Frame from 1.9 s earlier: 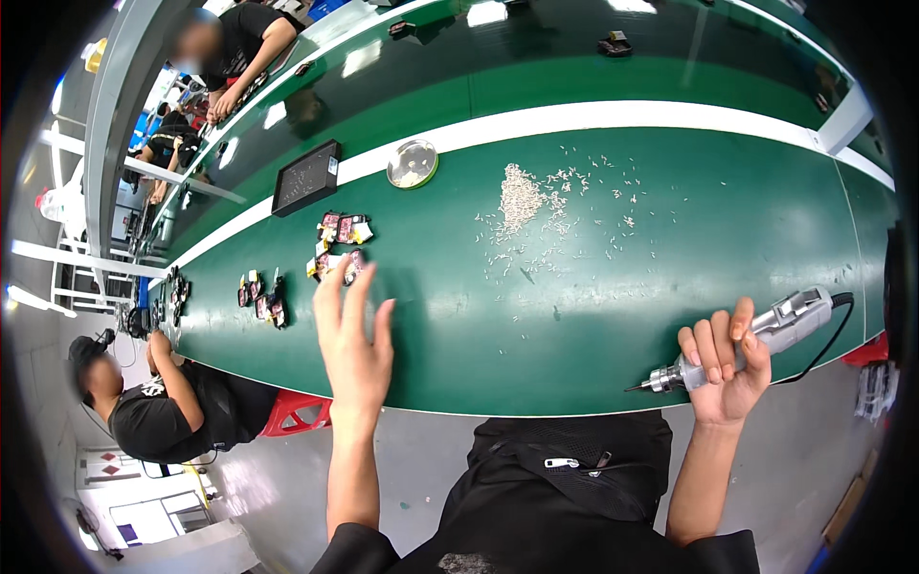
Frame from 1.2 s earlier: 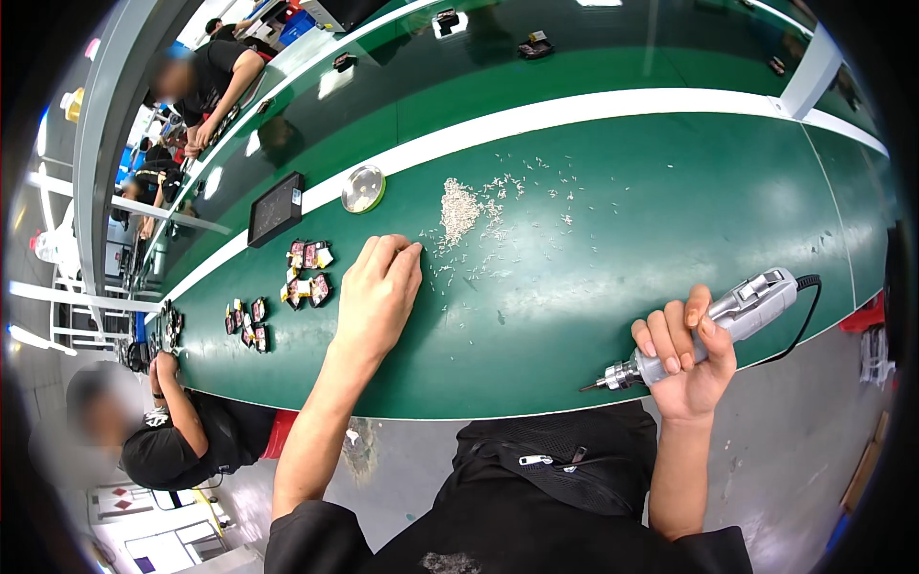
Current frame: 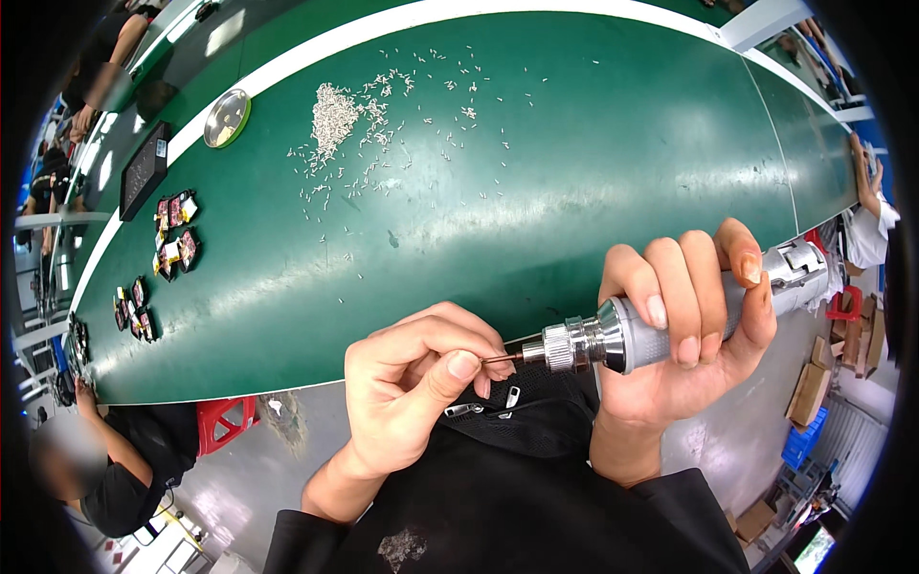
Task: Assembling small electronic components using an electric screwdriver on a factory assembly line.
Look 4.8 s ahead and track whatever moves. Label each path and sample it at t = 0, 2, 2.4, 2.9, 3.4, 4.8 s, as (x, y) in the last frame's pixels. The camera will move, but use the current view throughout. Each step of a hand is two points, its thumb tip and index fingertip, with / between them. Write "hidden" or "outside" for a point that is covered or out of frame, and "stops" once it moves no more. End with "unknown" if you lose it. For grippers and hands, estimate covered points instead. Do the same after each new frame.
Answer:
silver electric screwdriver: (689, 313) (658, 236) (664, 246) (685, 311) (656, 340) (612, 323)
small black and pink electronic module: hidden outside outside (503, 242) (518, 267) (542, 290)
tiny silver screw: (481, 360) (484, 295) (493, 306) (526, 404) (499, 442) hidden
left hand: (472, 355)/(498, 357) outside outside (467, 285)/(527, 256) (475, 284)/(513, 249) (505, 325)/(518, 286)
right hand: (768, 281)/(756, 281) (654, 231)/(640, 232) (656, 241)/(645, 242) (700, 303)/(686, 312) (671, 330)/(656, 346) (579, 333)/(564, 337)

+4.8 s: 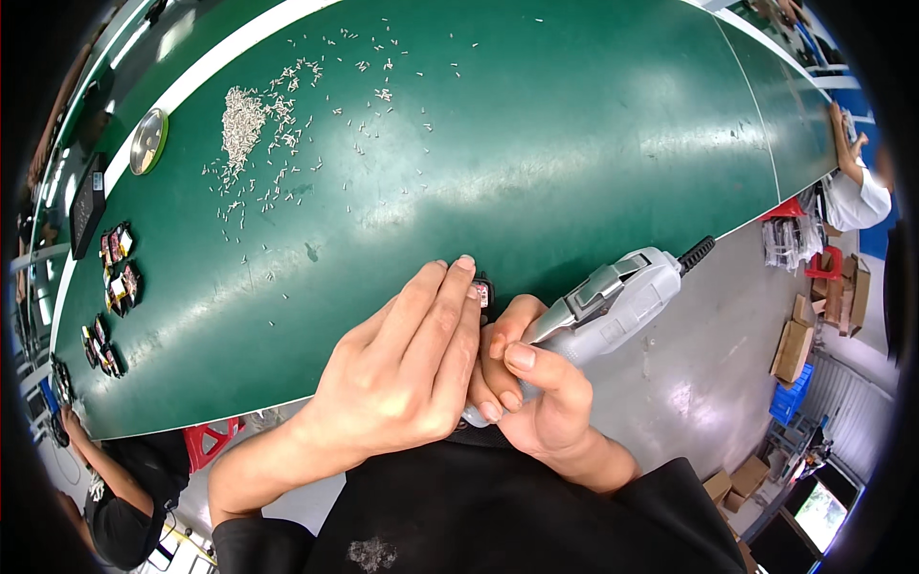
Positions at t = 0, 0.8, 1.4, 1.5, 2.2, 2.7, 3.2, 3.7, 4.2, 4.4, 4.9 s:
silver electric screwdriver: (567, 330) (677, 265) (661, 297) (666, 308) (734, 270) (623, 221) (632, 229) (630, 228) (636, 236) (635, 240) (653, 330)
small black and pink electronic module: (480, 298) (485, 308) (487, 305) (489, 304) (296, 320) (109, 362) stops
tiny silver screw: hidden hidden hidden hidden hidden hidden hidden hidden hidden (311, 309) (414, 388)
left hand: (447, 334)/(455, 292) (440, 355)/(456, 299) (447, 350)/(457, 302) (449, 347)/(460, 301) (284, 356)/(262, 312) (177, 281)/(151, 245) (217, 204)/(215, 188) (224, 200)/(220, 185) (202, 264)/(201, 264) (303, 317)/(292, 315) (393, 384)/(429, 385)
right hand: (527, 345)/(511, 349) (754, 234)/(680, 232) (667, 299)/(637, 286) (631, 310)/(628, 294) (755, 305)/(732, 281) (641, 200)/(623, 213) (641, 207)/(626, 221) (636, 210)/(621, 223) (641, 213)/(626, 224) (649, 209)/(631, 220) (753, 276)/(726, 292)

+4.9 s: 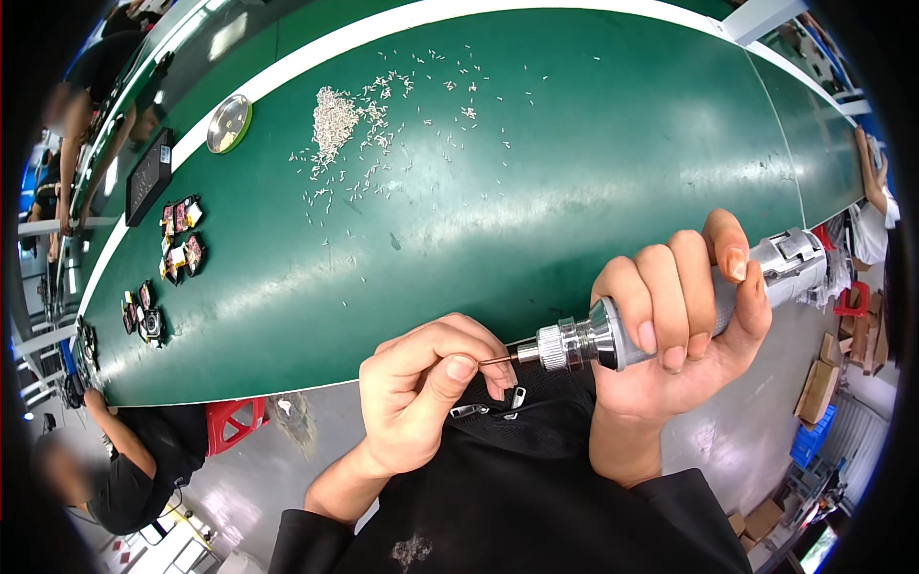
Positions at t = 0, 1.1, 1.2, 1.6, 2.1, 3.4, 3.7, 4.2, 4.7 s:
silver electric screwdriver: (686, 309) (673, 240) (684, 243) (682, 241) (687, 244) (651, 330) (624, 335) (692, 326) (720, 257)
small black and pink electronic module: outside outside outside outside outside (594, 251) (595, 270) (578, 288) (567, 290)
tiny silver screw: (482, 363) (510, 296) (521, 298) (535, 296) (545, 301) (492, 425) (512, 394) (547, 336) (579, 275)
left hand: (466, 356)/(494, 364) (424, 45)/(430, 46) outside outside outside (515, 271)/(544, 238) (519, 297)/(552, 263) (521, 333)/(543, 288) (516, 333)/(538, 289)
right hand: (762, 266)/(739, 274) (677, 215)/(664, 223) (680, 221)/(667, 228) (656, 233)/(650, 234) (654, 233)/(653, 229) (636, 323)/(628, 331) (583, 329)/(579, 331) (680, 333)/(659, 337) (768, 232)/(732, 244)

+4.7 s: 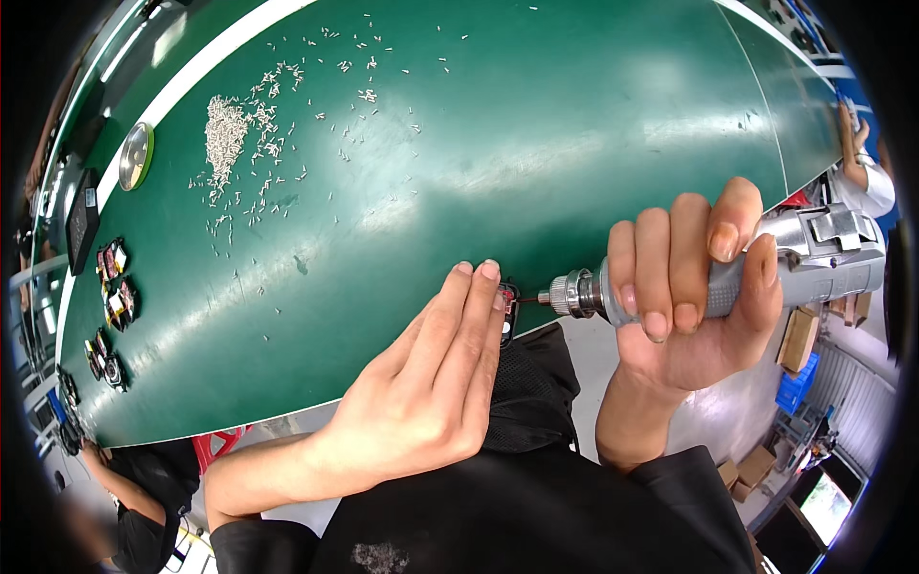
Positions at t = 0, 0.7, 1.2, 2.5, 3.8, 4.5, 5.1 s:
silver electric screwdriver: (711, 273) (705, 302) (756, 367) hidden (684, 380) (675, 340) (692, 231)
small black and pink electronic module: (507, 310) (500, 305) (325, 365) (92, 373) hidden hidden hidden
tiny silver screw: hidden hidden hidden hidden (440, 410) (480, 384) (509, 292)
left hand: (459, 347)/(479, 297) (462, 344)/(480, 300) (351, 373)/(354, 332) (268, 346)/(262, 329) (420, 395)/(439, 411) (468, 384)/(463, 380) (342, 80)/(355, 51)
right hand: (777, 241)/(728, 256) (653, 362)/(672, 317) (744, 466)/(729, 430) unknown

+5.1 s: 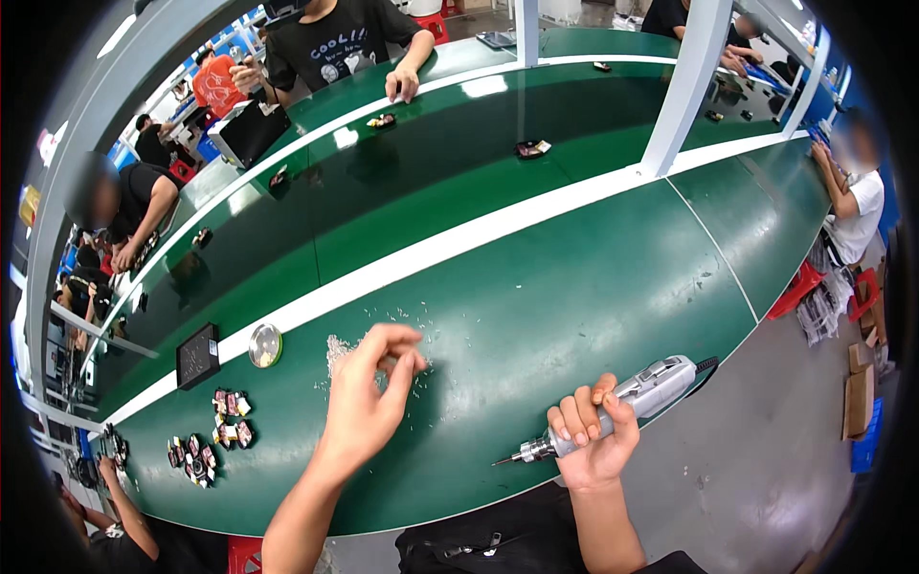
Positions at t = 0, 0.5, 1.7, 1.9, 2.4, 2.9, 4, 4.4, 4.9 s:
silver electric screwdriver: (610, 413) (624, 402) (594, 462) (570, 486) (541, 493) (550, 487) (553, 451) (548, 449) (541, 464)
small black and pink electronic module: (533, 148) (534, 145) (461, 463) (464, 473) (484, 471) (485, 474) stops
tiny silver screw: (495, 464) hidden (488, 529) (464, 554) hidden hidden (477, 472) hidden hidden
left hand: (409, 355)/(415, 338) (523, 172)/(507, 152) (440, 484)/(465, 445) (455, 479)/(472, 452) (472, 485)/(480, 462) (472, 498)/(480, 470) (467, 506)/(483, 478) stops
right hand: (615, 396)/(606, 404) (608, 405)/(597, 410) (611, 439)/(602, 448) (575, 477)/(566, 487) (511, 496)/(508, 497) (516, 500)/(512, 502) (572, 440)/(559, 444) (567, 434)/(554, 439) (540, 466)/(538, 463)

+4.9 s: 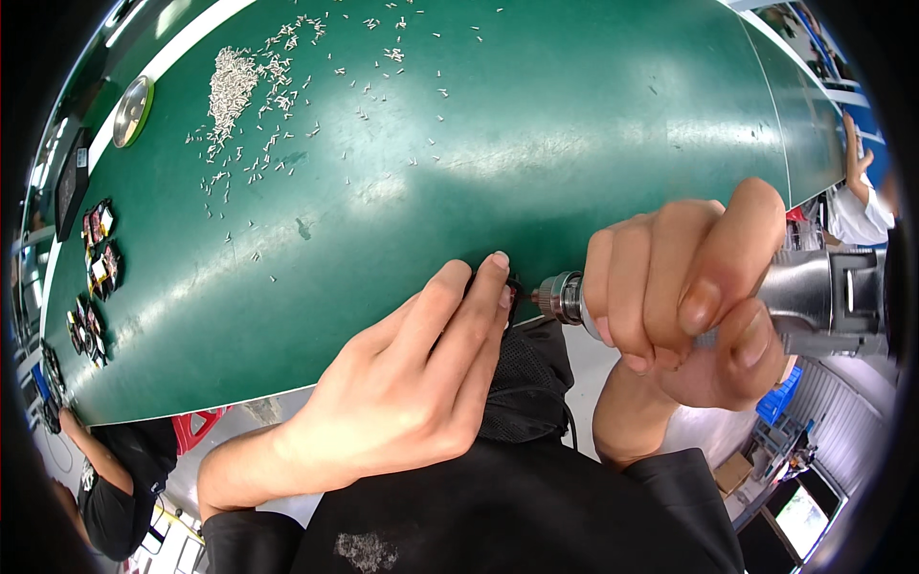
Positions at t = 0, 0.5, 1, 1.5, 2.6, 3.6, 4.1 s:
silver electric screwdriver: (740, 301) (754, 302) (750, 284) (678, 222) stops
small black and pink electronic module: (510, 300) (503, 289) (183, 307) hidden hidden hidden hidden
cluster of black, pink and yellow modules: (99, 250) (99, 250) (99, 250) (99, 250) (68, 319) (56, 318) (56, 318)
left hand: (447, 344)/(485, 292) (449, 341)/(473, 291) (191, 343)/(173, 295) (82, 295)/(63, 281) (80, 278)/(68, 270) (224, 250)/(214, 230) (215, 262)/(211, 243)
right hand: (759, 310)/(712, 293) (620, 354)/(636, 309) (763, 332)/(745, 309) (687, 215)/(667, 222) (698, 215)/(679, 222) (705, 207)/(692, 215) (703, 204)/(690, 212)

